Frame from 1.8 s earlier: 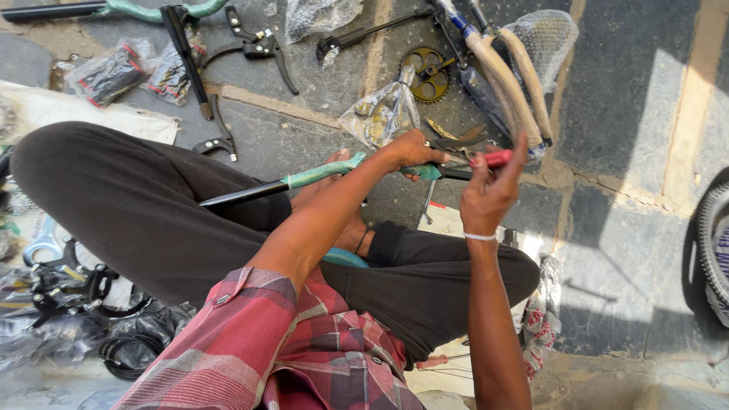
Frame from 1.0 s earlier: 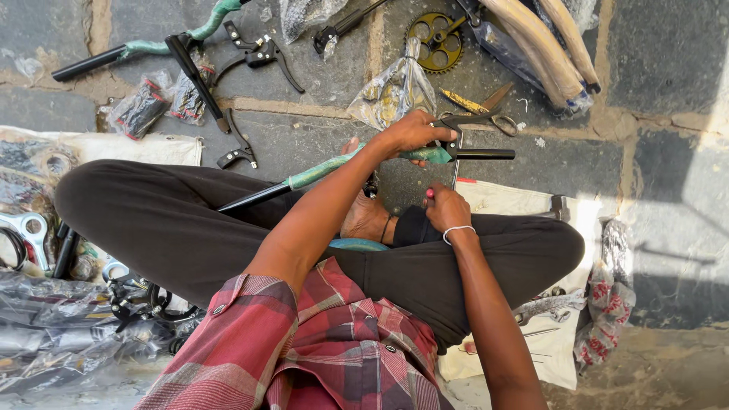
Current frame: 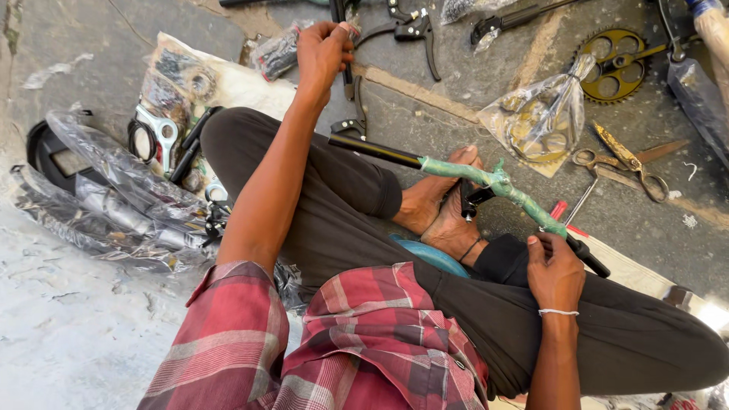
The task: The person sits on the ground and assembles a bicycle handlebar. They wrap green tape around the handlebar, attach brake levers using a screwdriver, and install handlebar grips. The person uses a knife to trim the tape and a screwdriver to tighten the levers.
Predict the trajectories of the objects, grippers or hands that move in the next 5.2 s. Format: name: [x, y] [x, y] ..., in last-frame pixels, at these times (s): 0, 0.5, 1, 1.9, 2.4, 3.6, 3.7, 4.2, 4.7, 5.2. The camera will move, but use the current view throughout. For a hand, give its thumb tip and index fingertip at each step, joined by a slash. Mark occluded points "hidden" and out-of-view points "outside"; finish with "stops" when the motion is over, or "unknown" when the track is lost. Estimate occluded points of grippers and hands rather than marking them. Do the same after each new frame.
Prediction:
green-wrapped handlebar with brake lever: [497, 181] [497, 186] [481, 157] [467, 233] [463, 238] [437, 216] [454, 217] [423, 176] [486, 187] [487, 200]
left hand: [348, 16]/[352, 26] [457, 183]/[450, 152] [432, 159]/[435, 126] [404, 232]/[415, 196] [389, 234]/[394, 202] [338, 233]/[319, 222] [356, 231]/[339, 218] [365, 180]/[360, 159] [361, 153]/[348, 134] [302, 75]/[270, 33]
right hand: [530, 237]/[538, 234] [558, 247]/[569, 244] [549, 231]/[568, 211] [539, 314]/[572, 297] [548, 330]/[579, 319] [536, 280]/[560, 259] [548, 286]/[577, 269] [501, 242]/[519, 222] [541, 263]/[557, 257] [545, 257]/[574, 253]

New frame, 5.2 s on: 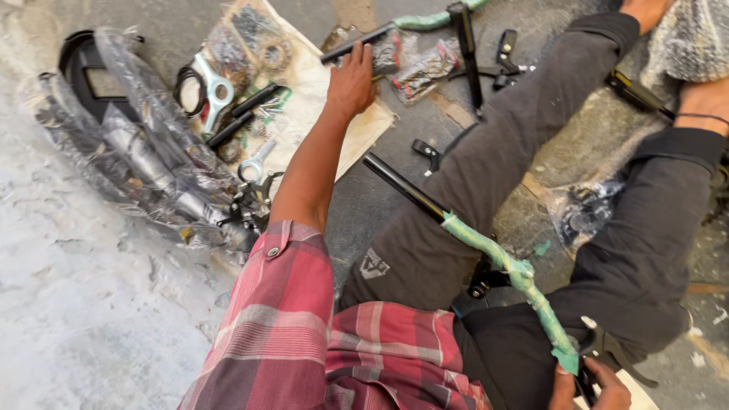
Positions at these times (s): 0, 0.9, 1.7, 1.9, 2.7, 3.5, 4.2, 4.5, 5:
clear plastic packet of grips: [385, 55] [637, 167] [555, 158] [551, 156] [581, 189] [561, 223] [564, 221] [575, 209] [570, 204]
left hand: [384, 86]/[371, 33] [648, 214]/[674, 178] [595, 141]/[607, 155] [607, 157]/[605, 159] [609, 208]/[610, 180] [611, 233]/[606, 229] [605, 217]/[599, 216] [604, 219]/[598, 214] [601, 205]/[586, 203]
right hand: [562, 359]/[592, 367] [664, 203]/[728, 178] [583, 215]/[567, 219] [582, 216]/[569, 215] [600, 220]/[619, 209] [647, 214]/[628, 221] [643, 224]/[652, 225] [599, 222]/[603, 217] [601, 228]/[605, 224]

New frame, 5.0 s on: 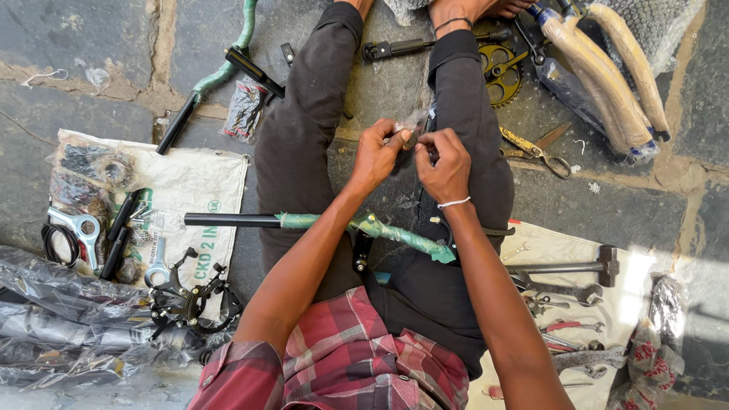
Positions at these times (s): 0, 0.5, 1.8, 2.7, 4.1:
clear plastic packet of grips: [410, 139] [420, 139] [403, 155] [415, 133] hidden
black grip with red ends: hidden hidden [391, 154] hidden [524, 277]
black grip with red ends: hidden hidden [413, 154] [434, 132] [559, 278]
left hand: [412, 126]/[406, 131] [420, 141]/[418, 141] [400, 105]/[411, 115] [407, 116]/[395, 118] [389, 182]/[388, 181]
right hand: [421, 142]/[421, 137] [428, 131]/[435, 134] [428, 117]/[418, 122] [422, 127]/[430, 105] [580, 281]/[589, 279]

